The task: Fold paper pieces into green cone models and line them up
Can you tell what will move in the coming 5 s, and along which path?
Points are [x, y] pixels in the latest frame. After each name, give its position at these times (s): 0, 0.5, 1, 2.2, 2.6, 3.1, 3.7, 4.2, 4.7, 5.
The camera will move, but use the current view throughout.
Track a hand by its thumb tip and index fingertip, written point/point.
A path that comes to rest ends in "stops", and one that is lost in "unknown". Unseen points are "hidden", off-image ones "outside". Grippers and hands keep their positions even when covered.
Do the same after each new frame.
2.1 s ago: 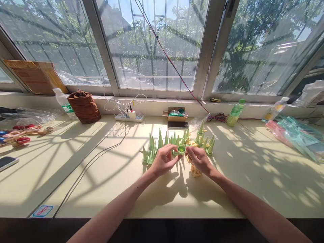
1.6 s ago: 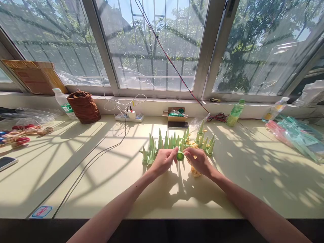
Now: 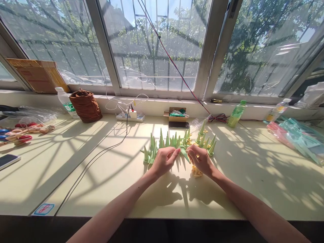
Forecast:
green paper cone: [184, 154] [184, 161] [183, 153] [184, 154] [183, 150] [184, 151] [186, 152] [186, 161] [183, 155] [185, 153]
left hand: [180, 150]/[175, 160] [182, 153]/[178, 157] [184, 158]/[182, 154] [183, 153]/[182, 160] [186, 159]/[183, 154] [184, 161]/[185, 153] [180, 150]/[178, 159] [185, 158]/[180, 158] [184, 158]/[184, 154] [180, 151]/[180, 157]

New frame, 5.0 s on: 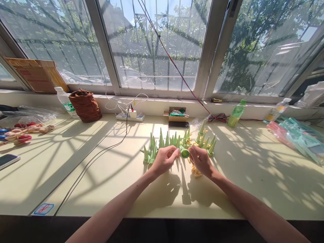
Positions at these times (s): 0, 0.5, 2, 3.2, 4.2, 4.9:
green paper cone: [185, 153] [182, 151] [182, 149] [182, 151] [178, 155] [178, 153]
left hand: [180, 151]/[179, 157] [184, 155]/[180, 162] [183, 156]/[180, 164] [182, 159]/[185, 157] [181, 162]/[179, 161] [183, 160]/[182, 155]
right hand: [190, 149]/[195, 159] [187, 152]/[192, 161] [184, 157]/[194, 164] [180, 162]/[187, 167] [194, 147]/[193, 147] [193, 155]/[190, 154]

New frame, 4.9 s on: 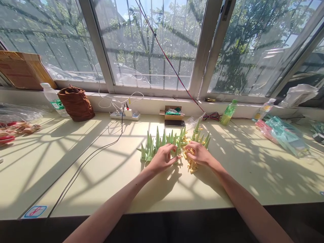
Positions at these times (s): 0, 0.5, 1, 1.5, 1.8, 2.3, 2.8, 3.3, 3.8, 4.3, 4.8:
small yellow folded paper piece: hidden hidden hidden hidden hidden hidden [186, 143] [182, 146] [183, 144] [180, 147] [179, 149]
left hand: [180, 157]/[178, 153] [179, 157]/[178, 153] [178, 155]/[176, 154] [177, 155]/[176, 154] [177, 155]/[176, 155] [178, 158]/[177, 156] [177, 155]/[175, 156] [178, 150]/[176, 150] [178, 152]/[177, 149] [178, 150]/[177, 147] [176, 151]/[177, 146]
right hand: [188, 153]/[185, 151] [189, 152]/[188, 152] [189, 149]/[188, 151] [191, 151]/[189, 153] [190, 148]/[188, 149] [186, 148]/[183, 149] [186, 144]/[185, 145] [185, 145]/[182, 146] [185, 145]/[183, 144] [183, 148]/[181, 147] [181, 151]/[179, 150]

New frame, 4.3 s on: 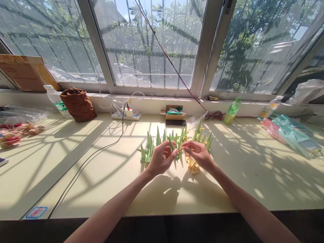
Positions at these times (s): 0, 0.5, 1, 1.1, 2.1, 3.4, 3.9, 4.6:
right hand: [184, 149]/[182, 148] [182, 152]/[180, 150] [183, 149]/[182, 154] [183, 149]/[182, 154] [181, 151]/[180, 151] [182, 152]/[181, 152] [182, 151]/[180, 150] [182, 152]/[183, 157]

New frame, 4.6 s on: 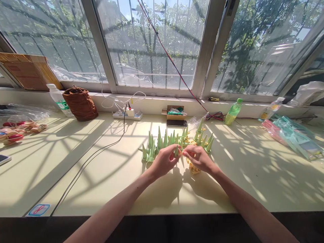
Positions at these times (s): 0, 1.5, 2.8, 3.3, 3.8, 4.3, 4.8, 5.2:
green paper cone: [177, 151] [176, 149] [179, 153] [210, 140] [211, 141] stops
right hand: [184, 153]/[184, 157] [183, 152]/[182, 153] [181, 155]/[182, 158] [214, 132]/[213, 133] [211, 131]/[210, 133] [207, 133]/[209, 137] [208, 133]/[208, 131] [185, 146]/[183, 140]

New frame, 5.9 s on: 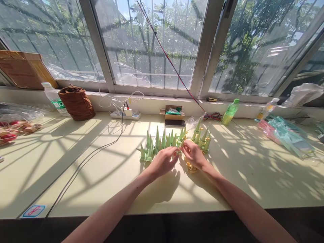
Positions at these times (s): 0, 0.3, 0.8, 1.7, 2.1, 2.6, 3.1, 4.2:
green paper cone: [182, 143] [181, 149] [182, 152] [183, 157] [182, 155] [176, 144] [175, 143] [176, 145]
left hand: [178, 154]/[179, 155] [179, 155]/[179, 149] [183, 157]/[183, 152] [184, 160]/[188, 156] [185, 163]/[185, 156] [181, 152]/[177, 146] stops
right hand: [182, 147]/[184, 151] [184, 145]/[186, 148] [184, 147]/[185, 151] [183, 148]/[185, 151] [182, 148]/[184, 150] [189, 143]/[188, 143] [189, 149]/[186, 148] [187, 150]/[186, 152]

